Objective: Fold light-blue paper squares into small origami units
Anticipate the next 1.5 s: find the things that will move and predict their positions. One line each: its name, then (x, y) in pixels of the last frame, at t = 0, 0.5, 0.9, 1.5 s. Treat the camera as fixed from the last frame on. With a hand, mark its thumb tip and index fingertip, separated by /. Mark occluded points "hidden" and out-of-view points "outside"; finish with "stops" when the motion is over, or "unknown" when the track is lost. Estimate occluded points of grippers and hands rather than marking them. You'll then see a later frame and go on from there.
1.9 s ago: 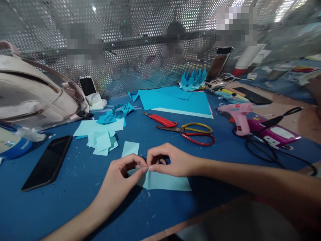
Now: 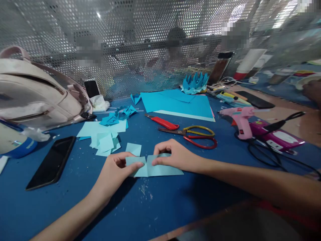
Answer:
light-blue paper strip: (162, 168) (163, 164) (165, 157) (155, 167)
small light-blue paper square: (136, 167) (135, 160) (132, 155) (125, 153)
left hand: (145, 162)/(140, 166) (144, 159)/(138, 169) (138, 154)/(135, 163) (123, 141)/(126, 138)
right hand: (149, 165)/(158, 163) (150, 161)/(160, 158) (151, 153)/(161, 153) (153, 155)/(154, 151)

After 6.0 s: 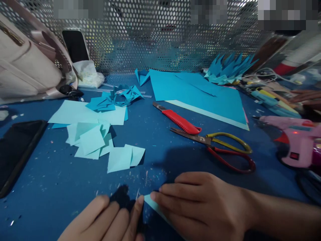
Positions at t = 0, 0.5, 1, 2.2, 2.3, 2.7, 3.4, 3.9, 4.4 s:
light-blue paper strip: (156, 206) (155, 206) (155, 207) (168, 219) (167, 220) (173, 225) (186, 237) outside (171, 230)
right hand: (171, 223)/(164, 210) (168, 220)/(163, 211) (169, 221)/(160, 211) (166, 236)/(144, 199) (162, 234)/(140, 200) (174, 235)/(155, 196) (171, 217)/(169, 198) (167, 230)/(174, 215) (172, 202)/(167, 203)

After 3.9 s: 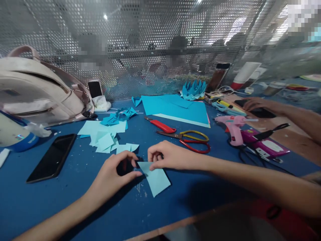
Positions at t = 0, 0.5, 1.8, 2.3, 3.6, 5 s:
light-blue paper strip: (156, 178) (153, 178) (148, 173) (149, 173) (154, 178) (154, 174)
left hand: (141, 170)/(139, 162) (142, 167)/(145, 171) (146, 164)/(145, 157) (147, 163)/(144, 159) (143, 169)/(146, 173) (145, 177)/(150, 180)
right hand: (149, 173)/(153, 168) (153, 164)/(152, 168) (152, 166)/(147, 154) (151, 168)/(151, 157) (158, 165)/(153, 167) (157, 169)/(154, 165)

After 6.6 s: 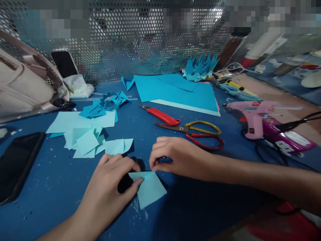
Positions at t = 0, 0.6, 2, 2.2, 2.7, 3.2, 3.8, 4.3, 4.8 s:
light-blue paper strip: (150, 187) (150, 189) (151, 194) (151, 194) (149, 193) (150, 192) (152, 191) (151, 186) (152, 186)
left hand: (136, 173)/(137, 175) (136, 173)/(140, 172) (132, 190)/(142, 184) (133, 191)/(142, 188) unknown
right hand: (153, 167)/(153, 171) (152, 170)/(155, 170) (156, 175)/(159, 177) (155, 175)/(159, 177) (155, 200)/(146, 180) (164, 184)/(168, 180) (150, 179)/(152, 173) (149, 172)/(149, 167) (146, 186)/(145, 165)

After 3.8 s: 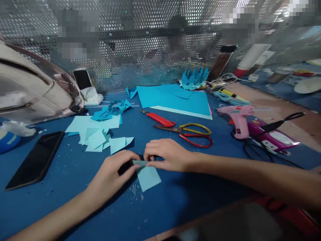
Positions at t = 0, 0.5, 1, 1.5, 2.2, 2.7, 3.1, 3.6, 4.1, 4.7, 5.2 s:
light-blue paper strip: (147, 175) (146, 170) (147, 170) (147, 170) (145, 168) (146, 172) (140, 178) (144, 178) (145, 177) (156, 175) (145, 179)
left hand: (140, 164)/(143, 162) (142, 161)/(138, 140) (140, 164)/(140, 141) (139, 163)/(137, 137) (136, 156)/(136, 143) (132, 154)/(133, 145) (132, 154)/(135, 145) (133, 155)/(136, 145) (133, 155)/(136, 145) (138, 163)/(141, 151) (133, 158)/(137, 147)
right hand: (146, 167)/(148, 163) (145, 160)/(145, 157) (142, 170)/(142, 155) (145, 159)/(139, 151) (147, 155)/(145, 146) (147, 156)/(143, 149) (145, 160)/(147, 160) (145, 155)/(148, 160) (145, 155)/(146, 158) (144, 154)/(149, 156) (145, 156)/(150, 158)

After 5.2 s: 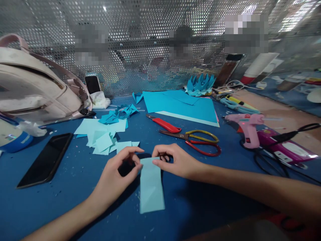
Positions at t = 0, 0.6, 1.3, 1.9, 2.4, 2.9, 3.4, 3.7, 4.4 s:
light-blue paper strip: (151, 185) (160, 192) (158, 191) (155, 190) (155, 194) (157, 195) (158, 197) (151, 177) (147, 172)
left hand: (140, 163)/(144, 152) (141, 169)/(146, 158) (138, 166)/(145, 158) (144, 173)/(146, 161) (144, 177)/(149, 182) (145, 189)/(153, 191) (152, 192)/(149, 181) (153, 187)/(149, 173) (145, 173)/(142, 176)
right hand: (152, 162)/(156, 165) (152, 165)/(153, 165) (154, 169)/(151, 164) (152, 172)/(149, 164) (157, 178)/(152, 182) (163, 204)/(151, 185) (156, 205)/(156, 183) (151, 173)/(157, 171) (149, 177)/(155, 170)

